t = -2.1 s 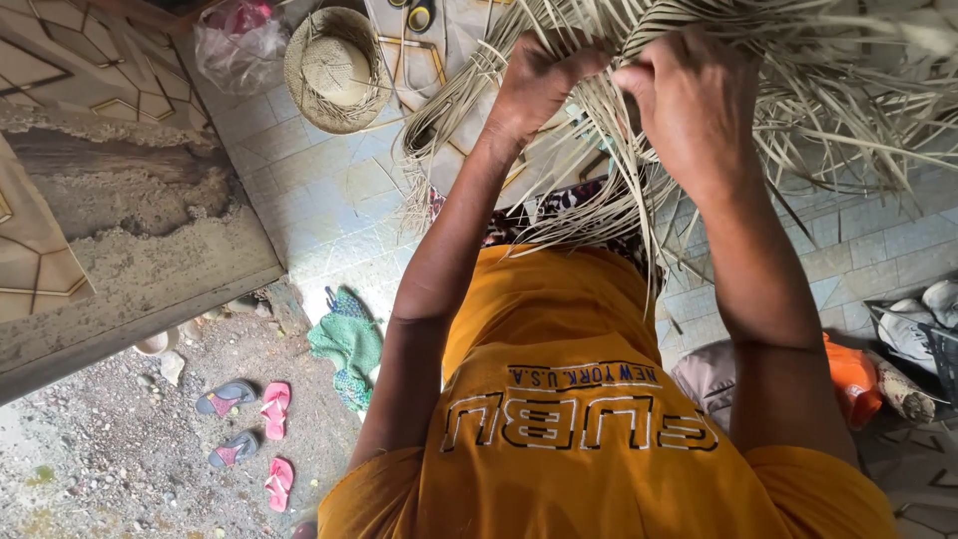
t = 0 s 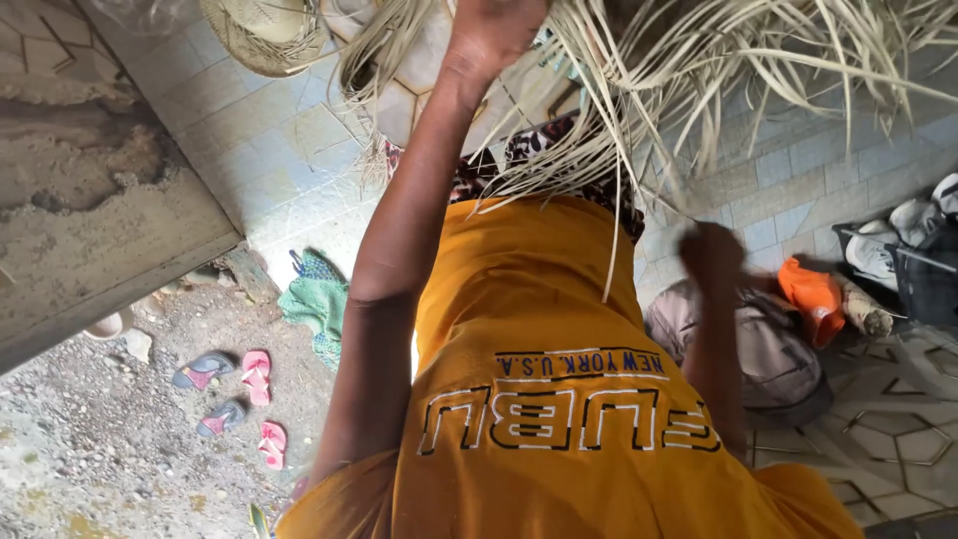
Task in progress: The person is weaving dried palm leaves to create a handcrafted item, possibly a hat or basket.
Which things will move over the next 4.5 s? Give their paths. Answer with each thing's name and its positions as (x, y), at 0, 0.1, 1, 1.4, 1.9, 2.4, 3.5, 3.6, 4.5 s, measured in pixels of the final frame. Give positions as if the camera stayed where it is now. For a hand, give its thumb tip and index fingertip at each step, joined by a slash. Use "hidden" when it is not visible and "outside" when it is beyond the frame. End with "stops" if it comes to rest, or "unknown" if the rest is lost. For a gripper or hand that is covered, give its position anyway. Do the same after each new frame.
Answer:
partly woven palm-leaf hat: hidden (640, 9) outside stops
single dried palm strip: hidden hidden (503, 98) (524, 46) (542, 42) hidden hidden hidden hidden
right hand: (693, 238)/(694, 249) (812, 246)/(809, 258) (517, 97)/(498, 79) outside outside outside (607, 35)/(609, 34) (528, 107)/(504, 100) outside

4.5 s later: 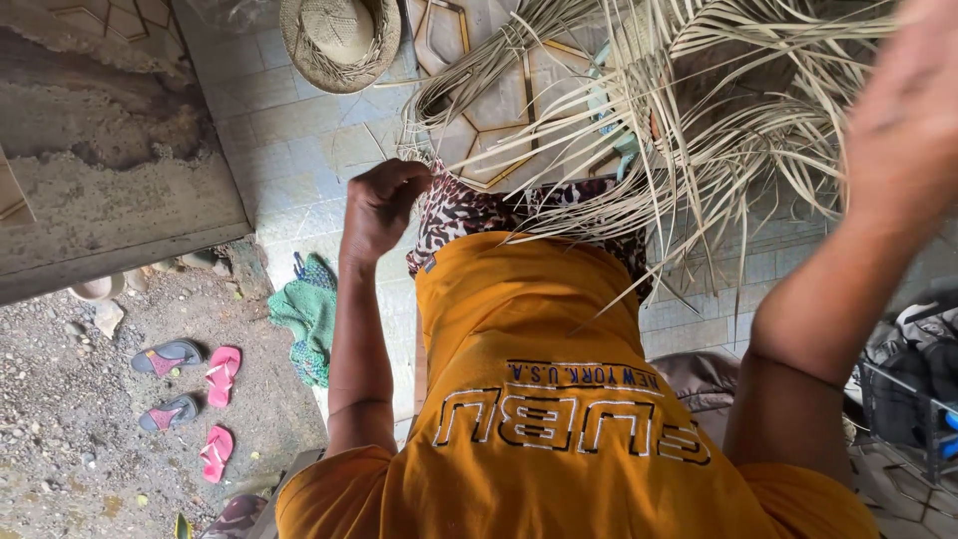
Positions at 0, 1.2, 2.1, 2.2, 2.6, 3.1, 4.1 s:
partly woven palm-leaf hat: (711, 75) (711, 75) (711, 75) (711, 75) (711, 75) (685, 92) (694, 81)
single dried palm strip: hidden (637, 51) (552, 86) (548, 85) (547, 87) (623, 57) hidden
left hand: (425, 182)/(433, 173) (460, 78)/(467, 52) (470, 130)/(473, 134) (468, 127)/(471, 134) (456, 125)/(466, 131) (597, 71)/(596, 84) (596, 82)/(604, 88)
right hand: (922, 29)/(935, 7) (656, 50)/(657, 35) (642, 38)/(647, 28) (644, 41)/(650, 22) (640, 39)/(646, 28) (642, 52)/(653, 42) (628, 89)/(636, 62)

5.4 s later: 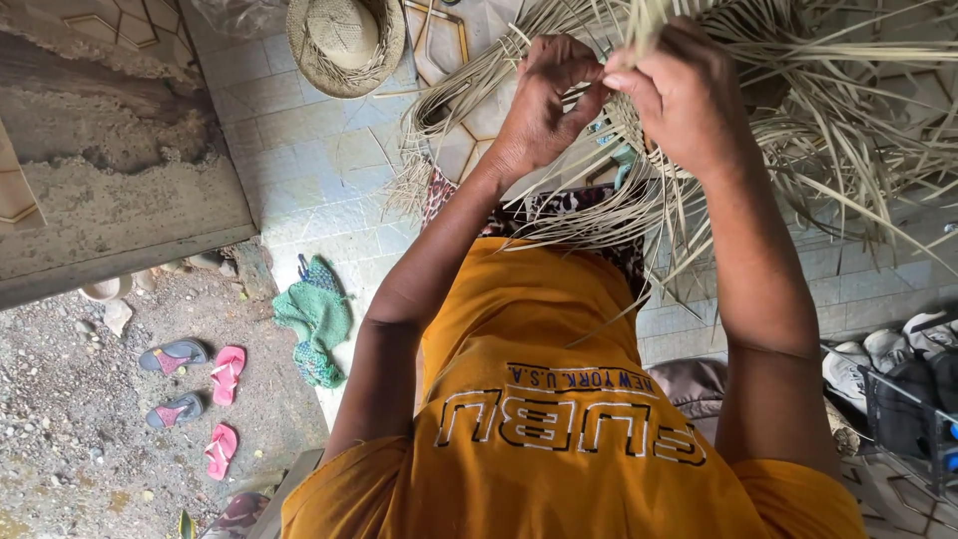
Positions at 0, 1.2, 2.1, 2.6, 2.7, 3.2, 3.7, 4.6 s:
partly woven palm-leaf hat: (696, 90) (690, 95) (692, 94) (685, 110) (682, 117) (672, 133) (672, 132) (691, 106)
left hand: (603, 97)/(610, 86) (613, 84)/(616, 90) (618, 67)/(602, 95) (616, 81)/(628, 73) (608, 79)/(622, 78) (588, 90)/(585, 102) (604, 85)/(611, 87) (645, 95)/(608, 94)
right hand: (612, 68)/(624, 67) (621, 30)/(627, 31) (629, 171)/(629, 150) (642, 242)/(628, 233) (638, 251)/(627, 242) (644, 279)/(637, 270) (649, 268)/(645, 255) (630, 321)/(621, 306)

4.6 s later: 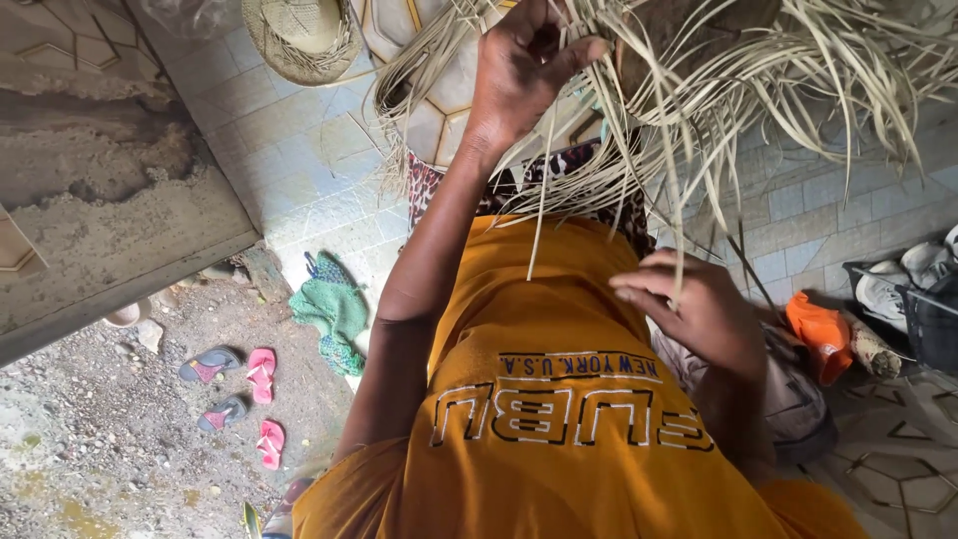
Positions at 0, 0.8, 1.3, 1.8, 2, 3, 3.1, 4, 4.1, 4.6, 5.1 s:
partly woven palm-leaf hat: (666, 45) (688, 22) (702, 8) (702, 17) (693, 20) (670, 18) stops
left hand: (604, 47)/(562, 52) (612, 15)/(586, 48) (618, 5)/(604, 30) outside/(572, 19) (554, 44)/(533, 66) (549, 40)/(556, 41) (552, 37)/(553, 44) (545, 26)/(555, 32) (551, 32)/(555, 34) (559, 24)/(551, 46) (560, 29)/(546, 43)
right hand: (627, 295)/(616, 280) (583, 110)/(612, 49) outside (481, 99)/(451, 89) (449, 152)/(439, 140) (548, 17)/(560, 25) outside (573, 24)/(566, 31) outside/(565, 16) (563, 20)/(576, 3) (581, 3)/(572, 7)

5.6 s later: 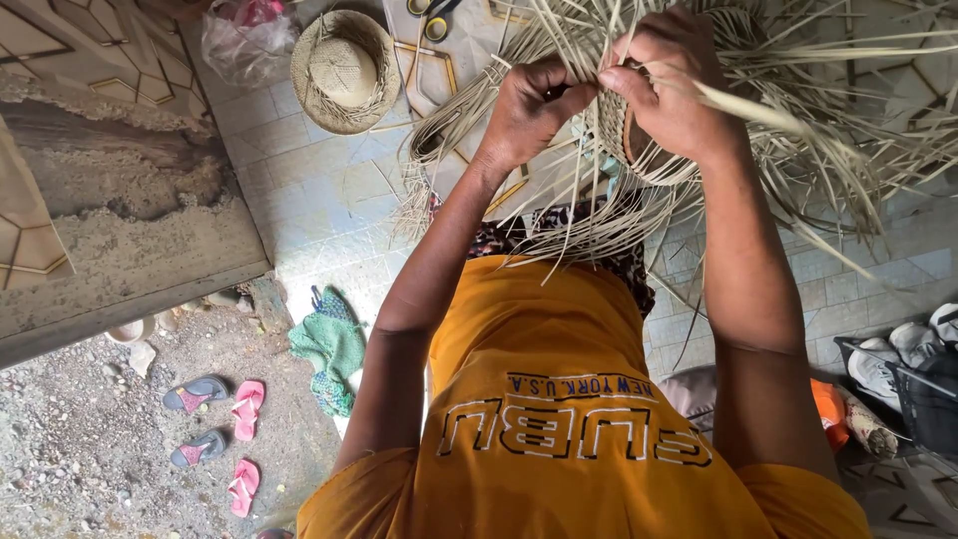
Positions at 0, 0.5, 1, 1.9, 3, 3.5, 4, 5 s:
partly woven palm-leaf hat: (678, 102) (676, 102) (680, 104) (676, 100) (686, 109) (686, 105) (689, 102) (701, 90)
left hand: (592, 95)/(587, 105) (601, 95)/(596, 105) (608, 95)/(615, 90) (614, 84)/(598, 98) (620, 83)/(625, 69) (626, 93)/(612, 89) (631, 92)/(633, 75) (621, 103)/(605, 76)
right hand: (603, 70)/(614, 68) (602, 56)/(601, 53) (611, 44)/(608, 50) (620, 107)/(622, 88) (627, 56)/(646, 50) (682, 71)/(678, 90) (700, 83)/(705, 76) (735, 121)/(621, 144)

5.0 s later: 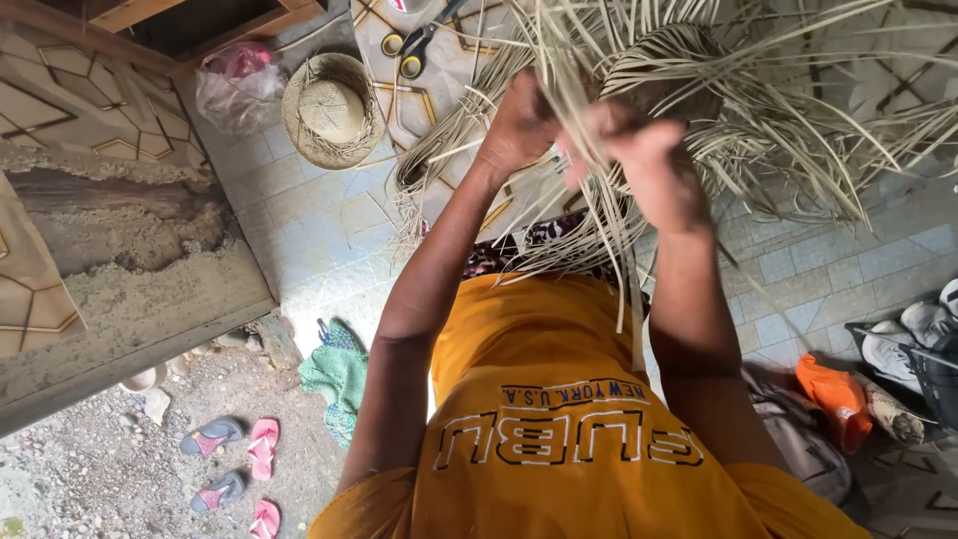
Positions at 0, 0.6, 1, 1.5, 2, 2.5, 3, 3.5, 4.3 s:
partly woven palm-leaf hat: (651, 105) (643, 109) (645, 105) (643, 102) (643, 109) (643, 119) (637, 113) (632, 117) (629, 119)
left hand: (586, 121)/(568, 98) (586, 94)/(561, 129) (583, 102)/(566, 130) (579, 101)/(586, 100) (577, 94)/(582, 101) (542, 129)/(527, 144) (536, 126)/(539, 127) (535, 124)/(539, 128) (544, 134)/(547, 103)
right hand: (671, 133)/(578, 161) (609, 54)/(604, 31) (580, 58)/outside (586, 83)/(589, 66) (580, 98)/(591, 98) (465, 210)/(457, 207) (600, 130)/(581, 74) (555, 120)/(548, 107) (545, 105)/(544, 95)

